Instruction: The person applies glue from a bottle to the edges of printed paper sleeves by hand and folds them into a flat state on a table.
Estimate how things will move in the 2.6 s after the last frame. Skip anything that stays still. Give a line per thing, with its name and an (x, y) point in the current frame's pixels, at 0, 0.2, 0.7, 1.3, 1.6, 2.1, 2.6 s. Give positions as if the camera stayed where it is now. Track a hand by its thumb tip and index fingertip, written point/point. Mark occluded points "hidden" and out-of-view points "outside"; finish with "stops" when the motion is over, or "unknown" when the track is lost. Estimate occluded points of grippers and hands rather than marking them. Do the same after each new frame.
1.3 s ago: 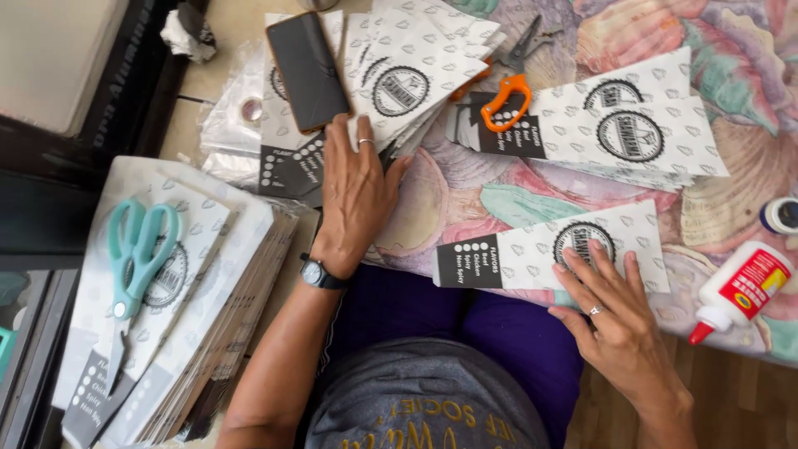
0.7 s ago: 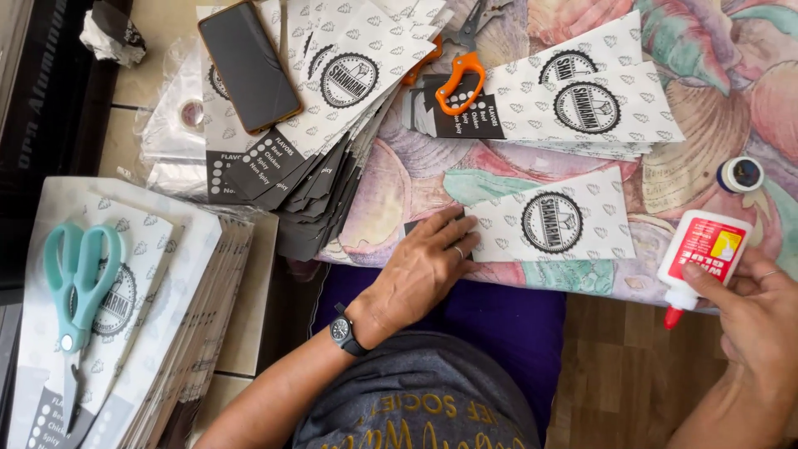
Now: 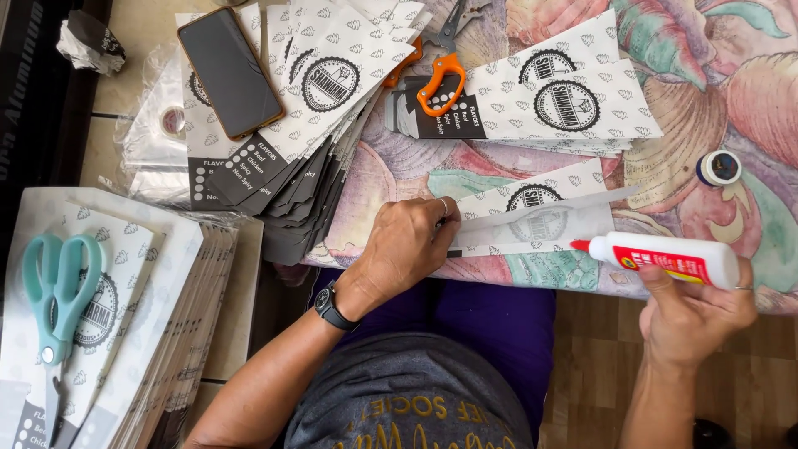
white glue bottle with red label and nozzle: (665, 259) (705, 258) (590, 256) (490, 253) (695, 235) (678, 240) (678, 240)
left hand: (451, 221)/(447, 226) (450, 219)/(447, 220) (442, 215)/(444, 219) (448, 210)/(444, 216) (459, 263)/(472, 233) (461, 281)/(477, 247) (454, 277)/(477, 245)
right hand: (651, 263)/(711, 251) (685, 259)/(731, 264) (581, 260)/(621, 256) (494, 264)/(525, 239) (701, 232)/(712, 235) (483, 302)/(492, 245) (563, 282)/(600, 226)

